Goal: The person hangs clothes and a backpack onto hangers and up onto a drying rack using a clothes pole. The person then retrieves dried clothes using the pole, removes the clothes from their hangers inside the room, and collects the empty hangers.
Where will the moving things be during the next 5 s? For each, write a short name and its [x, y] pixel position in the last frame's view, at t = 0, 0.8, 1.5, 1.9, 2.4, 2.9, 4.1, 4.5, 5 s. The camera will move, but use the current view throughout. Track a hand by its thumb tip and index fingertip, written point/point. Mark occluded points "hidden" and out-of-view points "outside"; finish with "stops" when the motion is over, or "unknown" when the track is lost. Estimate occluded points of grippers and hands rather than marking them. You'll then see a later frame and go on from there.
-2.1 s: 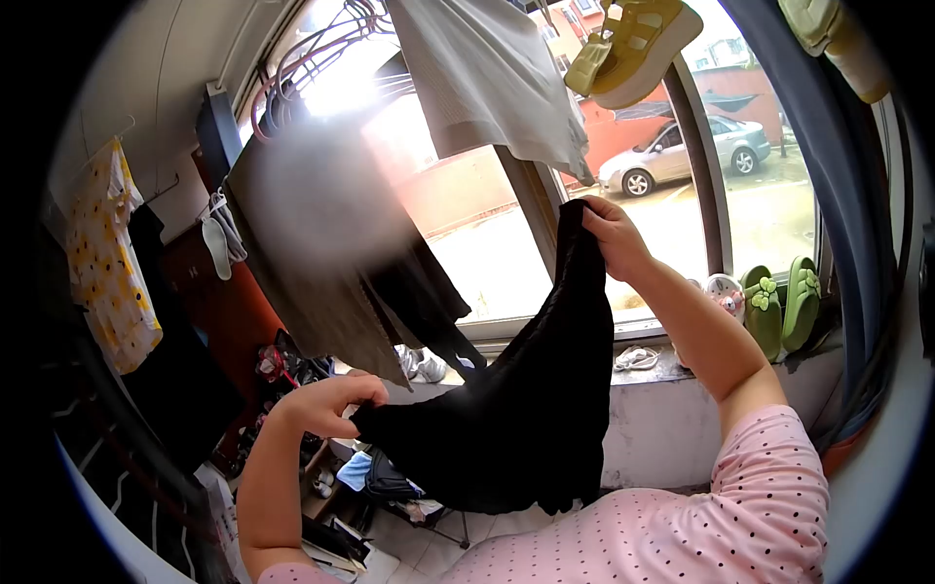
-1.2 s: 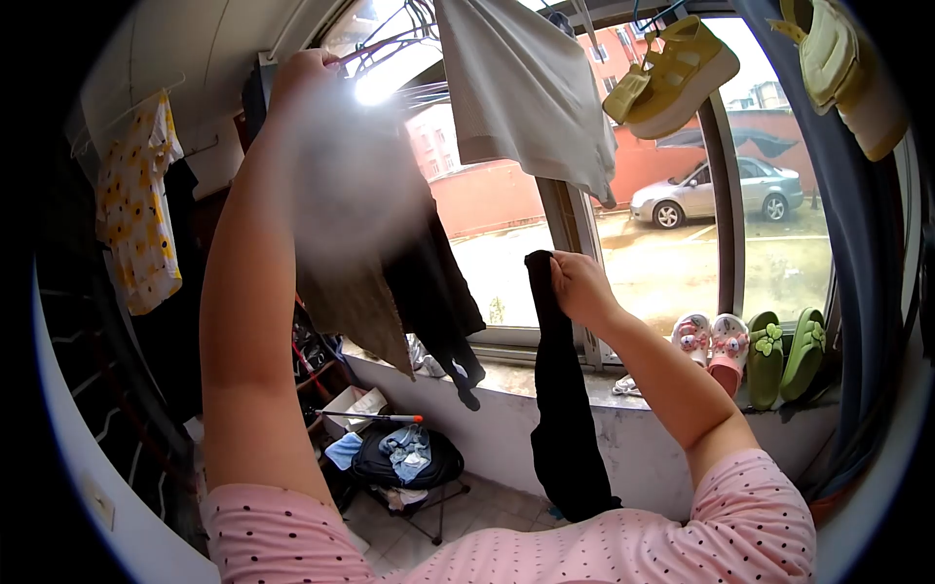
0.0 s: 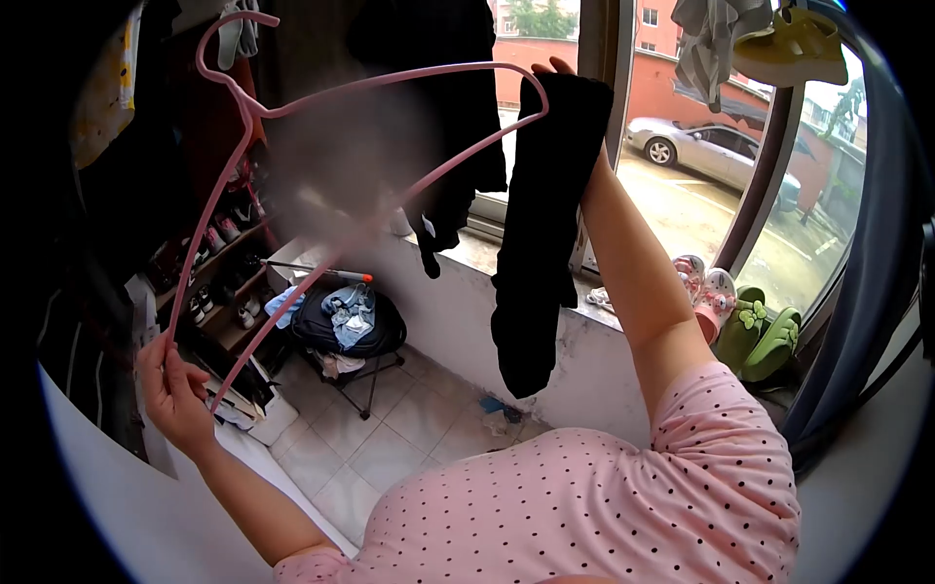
black T-shirt with pink heart: [544, 226] [445, 302] [440, 334] [422, 340] [460, 336] [445, 296] [319, 113] [451, 78] [504, 102]
pink plastic hanger: [307, 182] [292, 217] [421, 231] [429, 269] [471, 257] [440, 186] outside hidden hidden
left hand: [168, 352]/[169, 333] [365, 335]/[343, 291] [299, 355]/[290, 337] [297, 280]/[293, 245] [321, 298]/[321, 294] [278, 248]/[279, 245] unknown
right hand: [568, 80]/[551, 60] [401, 180]/[419, 195] [501, 208]/[507, 208] [500, 238]/[504, 236] [561, 208]/[575, 220] [559, 201]/[559, 200] outside outside outside

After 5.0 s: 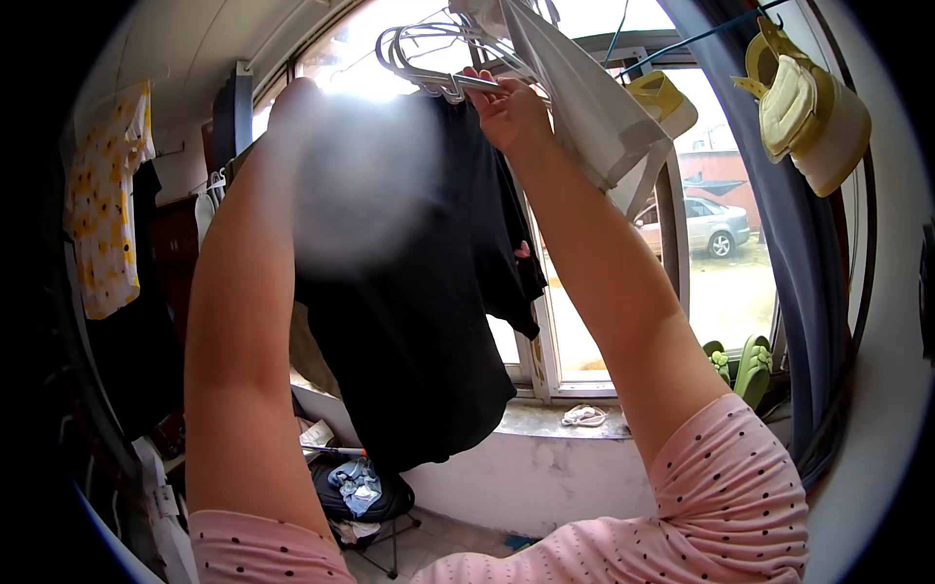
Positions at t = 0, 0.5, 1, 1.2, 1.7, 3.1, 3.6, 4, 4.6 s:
black T-shirt with pink heart: [416, 292] [393, 284] [494, 313] stops
frayed denim shorts: [355, 485] [355, 485] [355, 485] [355, 485] [355, 485] [387, 507] [426, 528] [415, 533] [424, 523]
bunch of empty hangers: [438, 61] [403, 76] stops
left hand: [330, 92]/[314, 98] [310, 128]/[297, 97] [323, 345]/[308, 309] [341, 440]/[325, 418] [345, 514]/[335, 505] [329, 538]/[321, 533] [364, 524]/[352, 511] [343, 506]/[349, 504] [328, 562]/[330, 555]
right hand: [503, 77]/[491, 78] [479, 112]/[467, 116] [393, 279]/[372, 266] [311, 387]/[293, 372] [327, 479]/[327, 482] [349, 481]/[331, 464] [379, 463]/[374, 456] [354, 485]/[347, 472] [399, 458]/[393, 461]

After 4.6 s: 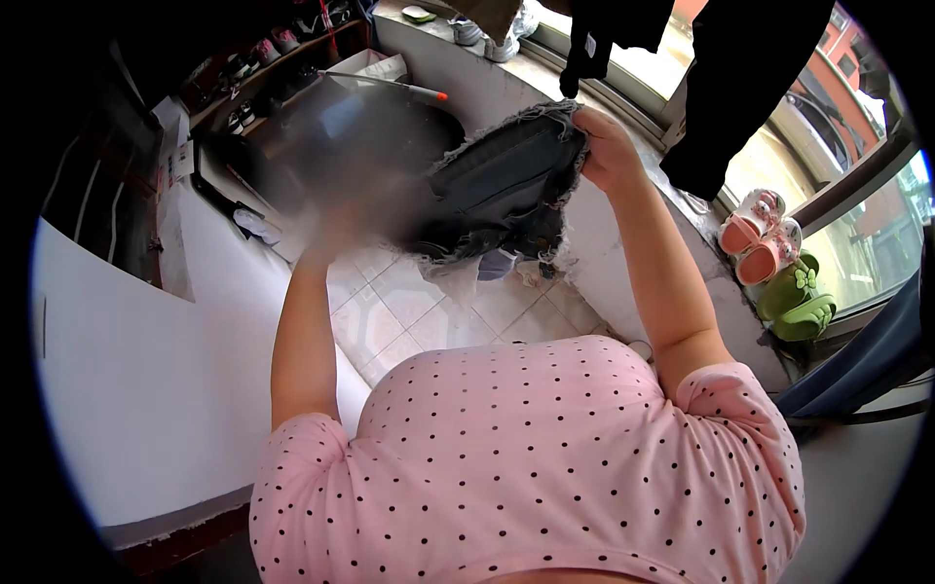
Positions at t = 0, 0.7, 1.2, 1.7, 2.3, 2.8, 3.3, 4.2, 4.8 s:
frayed denim shorts: [489, 197] [561, 235] [584, 194] [651, 218] [665, 193] [660, 218] [648, 200] [486, 221] [457, 243]
mauve hanger with small hooks: hidden hidden hidden hidden hidden hidden hidden [335, 215] [304, 258]
left hand: [373, 218]/[379, 209] [509, 242]/[520, 196] [500, 232]/[507, 230] unknown
right hand: [571, 112]/[562, 112] [726, 175]/[705, 179] [805, 161]/[785, 164] [845, 170]/[833, 175] [885, 164]/[871, 166] [853, 166]/[838, 165] [827, 147]/[810, 149] [554, 135]/[530, 129] [482, 154]/[449, 145]

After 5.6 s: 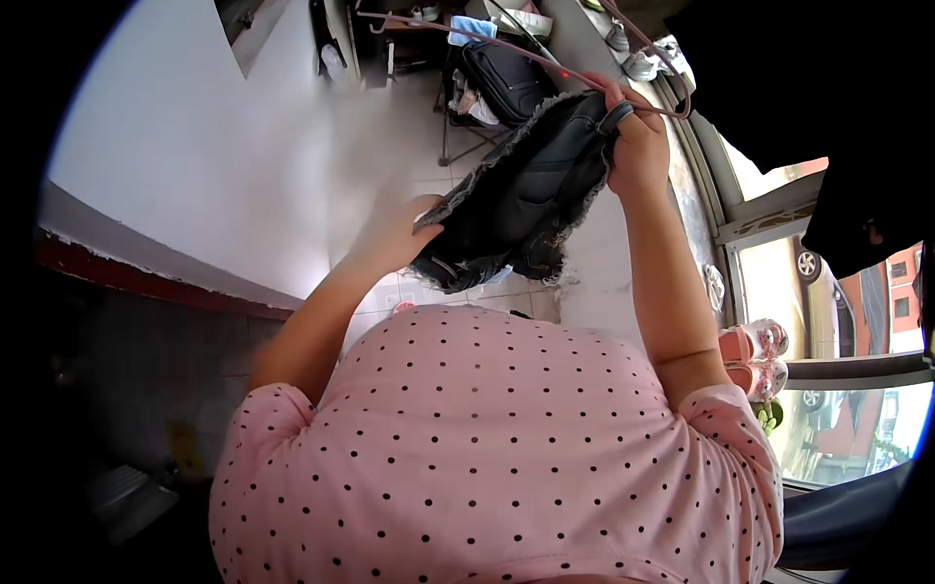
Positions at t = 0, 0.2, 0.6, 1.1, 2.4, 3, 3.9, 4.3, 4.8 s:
frayed denim shorts: [519, 197] [510, 185] [480, 183] [491, 190] [492, 142] outside outside outside outside
mauve hanger with small hooks: [555, 44] [576, 35] [552, 36] [551, 77] [494, 21] outside hidden hidden hidden
left hand: [432, 226]/[433, 204] [394, 214]/[389, 189] [358, 135]/[362, 117] [329, 103]/[345, 91] [331, 63]/[342, 60] unknown
right hand: [611, 85]/[586, 75] [640, 89]/[614, 75] [656, 139]/[632, 124] [682, 178]/[663, 164] [625, 87]/[621, 70] outside outside outside outside

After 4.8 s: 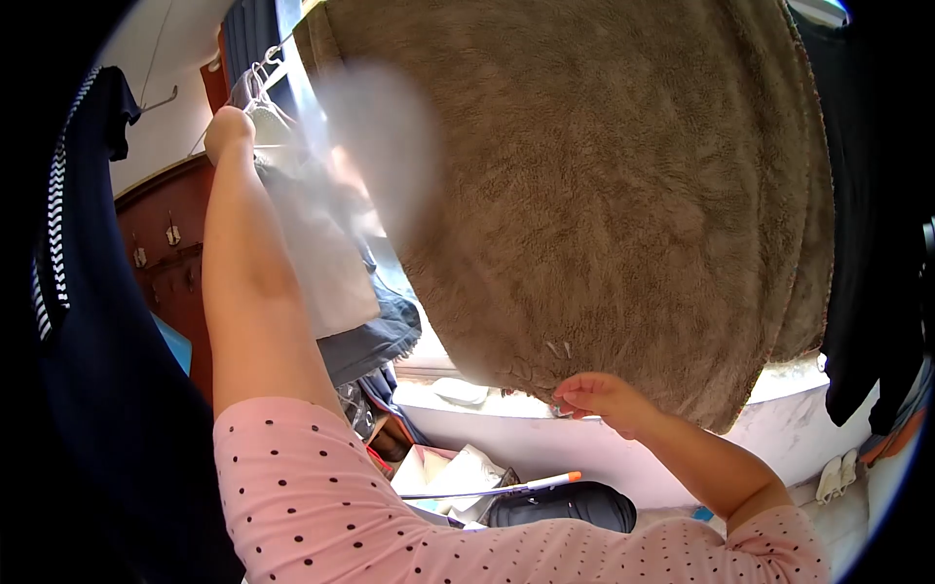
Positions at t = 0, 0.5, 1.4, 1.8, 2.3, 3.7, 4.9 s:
frayed denim shorts: [343, 277] [314, 302] hidden hidden hidden hidden hidden
black backpack: [562, 507] [562, 507] [562, 507] [562, 507] [559, 525] stops
left hand: [234, 115]/[235, 122] [235, 148]/[228, 134] [539, 566]/[510, 556] [562, 576]/[558, 582] [564, 554]/[570, 560] [542, 569]/[545, 550] outside
right hand: [565, 395]/[557, 395] [542, 406]/[534, 408] [619, 501]/[614, 504] [637, 539]/[635, 542] [643, 535]/[642, 538] [636, 501]/[630, 513] [621, 545]/[615, 521]

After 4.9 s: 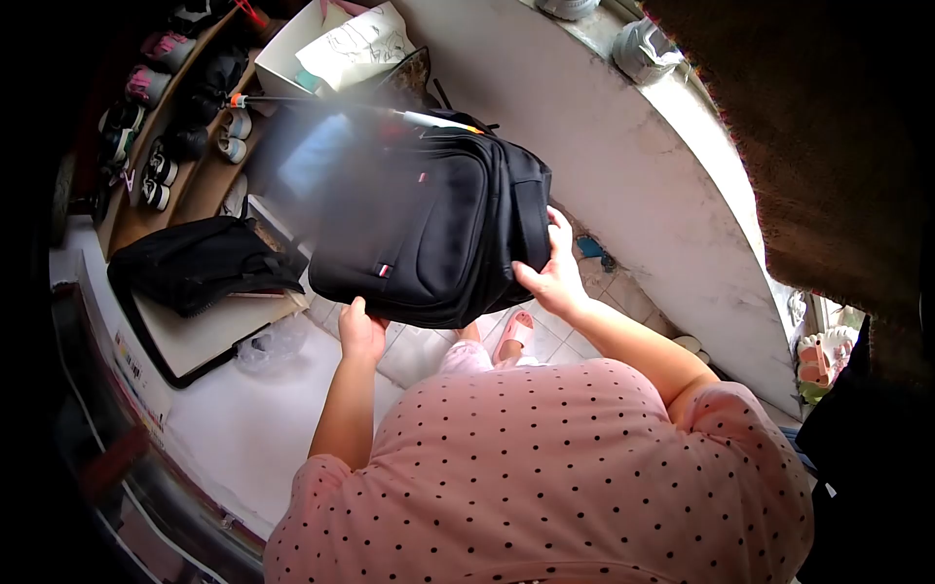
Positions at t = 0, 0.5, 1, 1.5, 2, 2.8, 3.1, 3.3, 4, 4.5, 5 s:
black backpack: [431, 219] [420, 204] [403, 200] [353, 368] outside outside [769, 570] [775, 569] [779, 565] [776, 562] [761, 573]
left hand: [364, 296]/[367, 279] [386, 253]/[364, 234] [349, 288]/[330, 262] [349, 450]/[310, 427] [393, 494]/[374, 465] [636, 556]/[607, 557] unknown
right hand: [516, 266]/[530, 220] [434, 322]/[417, 286] [455, 216]/[443, 187] [453, 211]/[449, 178] [450, 478]/[418, 484] [755, 574]/[767, 569] [780, 561]/[783, 551] [796, 560]/[796, 554] [811, 546]/[812, 540] [813, 543]/[821, 539] [808, 581]/[815, 579]

